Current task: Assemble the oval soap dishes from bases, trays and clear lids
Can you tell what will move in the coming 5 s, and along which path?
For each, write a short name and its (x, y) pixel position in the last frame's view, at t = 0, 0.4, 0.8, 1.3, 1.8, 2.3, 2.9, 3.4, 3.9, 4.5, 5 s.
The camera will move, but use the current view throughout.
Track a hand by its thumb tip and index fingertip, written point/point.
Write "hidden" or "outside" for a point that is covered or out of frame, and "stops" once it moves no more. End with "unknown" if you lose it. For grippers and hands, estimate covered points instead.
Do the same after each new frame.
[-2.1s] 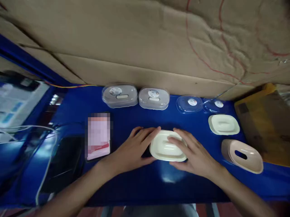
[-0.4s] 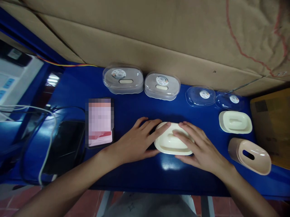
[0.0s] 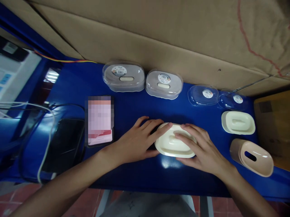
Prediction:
left hand: (160, 148)/(171, 125) (163, 149)/(171, 125) (162, 149)/(170, 124) (162, 149)/(170, 125) (160, 148)/(170, 127) (161, 147)/(173, 130) (162, 147)/(171, 128) (162, 147)/(172, 130) (161, 145)/(174, 129) (161, 146)/(172, 130) (161, 147)/(173, 126)
right hand: (177, 155)/(175, 136) (179, 153)/(175, 134) (177, 153)/(173, 134) (178, 154)/(173, 133) (175, 154)/(173, 133) (172, 158)/(173, 133) (173, 152)/(173, 130) (172, 154)/(171, 138) (173, 151)/(166, 140) (172, 151)/(165, 141) (178, 156)/(172, 146)

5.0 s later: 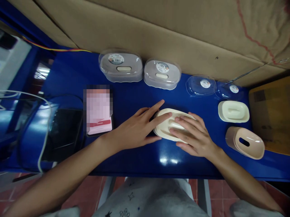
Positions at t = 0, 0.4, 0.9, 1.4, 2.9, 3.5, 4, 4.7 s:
cream oval soap dish base: (173, 124) (177, 121) (191, 107) (192, 107) (172, 124) (176, 123) (174, 125) (172, 129)
light gray slotted tray: (159, 133) (163, 131) (169, 130) (170, 131) (173, 126) (178, 123) (175, 126) (174, 129)
left hand: (160, 136)/(171, 114) (160, 135)/(169, 113) (156, 138)/(167, 120) (157, 139)/(167, 121) (160, 137)/(169, 117) (159, 133)/(170, 112) (159, 133)/(171, 115) (155, 132)/(169, 118)
right hand: (176, 142)/(171, 131) (179, 137)/(176, 126) (193, 117)/(190, 107) (209, 101)/(202, 92) (193, 132)/(192, 111) (183, 141)/(185, 112) (180, 144)/(180, 117) (175, 147)/(172, 121)

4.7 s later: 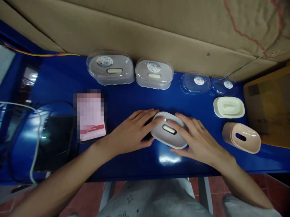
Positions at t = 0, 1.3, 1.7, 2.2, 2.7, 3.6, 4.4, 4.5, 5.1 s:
light gray slotted tray: (169, 130) (166, 125) (168, 134) (168, 133) (169, 129) (166, 124) (166, 125) (166, 124) (168, 125)
clear oval lid with sticker: (195, 83) (195, 83) (195, 83) (188, 98) (190, 108) (167, 122) (166, 122) (166, 122) (169, 123)
left hand: (151, 133)/(163, 119) (154, 135)/(164, 117) (153, 143)/(160, 128) (153, 143)/(161, 127) (156, 139)/(163, 117) (156, 133)/(161, 105) (158, 137)/(162, 110) stops
right hand: (171, 148)/(167, 121) (168, 147)/(161, 126) (187, 111)/(190, 93) (186, 114)/(189, 95) (186, 123)/(195, 99) (168, 137)/(166, 116) (167, 139)/(166, 118) (167, 139)/(166, 118) (168, 139)/(171, 111)

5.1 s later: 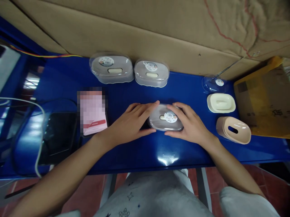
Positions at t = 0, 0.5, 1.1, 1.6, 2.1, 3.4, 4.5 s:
light gray slotted tray: (165, 119) (183, 81) stops
clear oval lid with sticker: (166, 116) (184, 77) stops
pink slotted tray: (234, 130) (234, 130) (232, 128) (172, 130) (171, 124) (167, 105) (167, 122)
cream oval soap dish base: (221, 103) (221, 103) (221, 103) (221, 103) (221, 104) (189, 119) (167, 122)
left hand: (156, 129)/(160, 104) (152, 126)/(161, 109) (152, 126)/(162, 111) (158, 146)/(169, 116) (155, 136)/(165, 113) (155, 122)/(158, 102) (151, 132)/(162, 115)
right hand: (166, 132)/(168, 105) (180, 91)/(185, 70) (240, 133)/(244, 120) (173, 138)/(168, 125) (213, 110)/(213, 99) (187, 133)/(181, 118) (180, 134)/(178, 124)

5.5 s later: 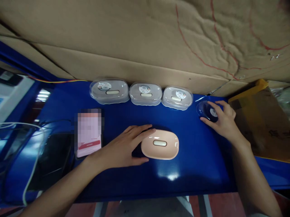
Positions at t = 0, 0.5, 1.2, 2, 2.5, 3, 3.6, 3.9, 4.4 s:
pink slotted tray: (160, 144) (161, 146) (164, 150) (165, 150) (166, 152) (189, 126) (209, 104) stops
clear oval lid with sticker: (209, 111) (170, 148) (167, 152) (167, 151) (168, 150) (191, 125) (210, 102) stops
left hand: (145, 158)/(155, 131) (152, 159)/(154, 122) (158, 167)/(161, 127) (158, 164)/(164, 133) (157, 161)/(164, 134) (151, 152)/(161, 137) (149, 149)/(159, 136) (144, 140)/(153, 127) (114, 102)/(112, 76)
right hand: (202, 117)/(207, 103) (176, 160)/(169, 140) (167, 167)/(159, 150) (166, 164)/(159, 146) (168, 162)/(159, 144) unknown

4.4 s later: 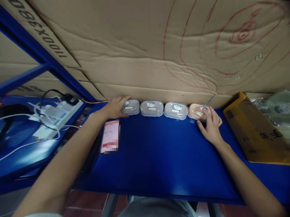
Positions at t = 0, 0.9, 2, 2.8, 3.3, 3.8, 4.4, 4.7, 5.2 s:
gray slotted tray: (130, 108) (164, 130) (160, 142) (161, 139) (158, 136) (136, 124) (133, 121) stops
clear oval lid with sticker: (128, 105) (159, 129) (131, 108) stops
cream oval soap dish base: hidden (161, 132) (160, 140) (160, 139) (157, 137) (148, 150) (138, 155) (134, 140) (135, 139)
left hand: (129, 114)/(130, 97) (163, 147)/(158, 117) (131, 116)/(133, 99) (166, 153)/(164, 124) (163, 149)/(160, 125) (134, 133)/(141, 120) (127, 126)/(124, 110) (117, 119)/(116, 109) (139, 128)/(142, 121)
right hand: (198, 121)/(202, 109) (165, 141)/(164, 130) (164, 149)/(164, 128) (166, 145)/(167, 129) (167, 143)/(166, 148) (158, 152)/(155, 156) (153, 166)/(142, 158) (146, 153)/(138, 144) (155, 118)/(151, 104)

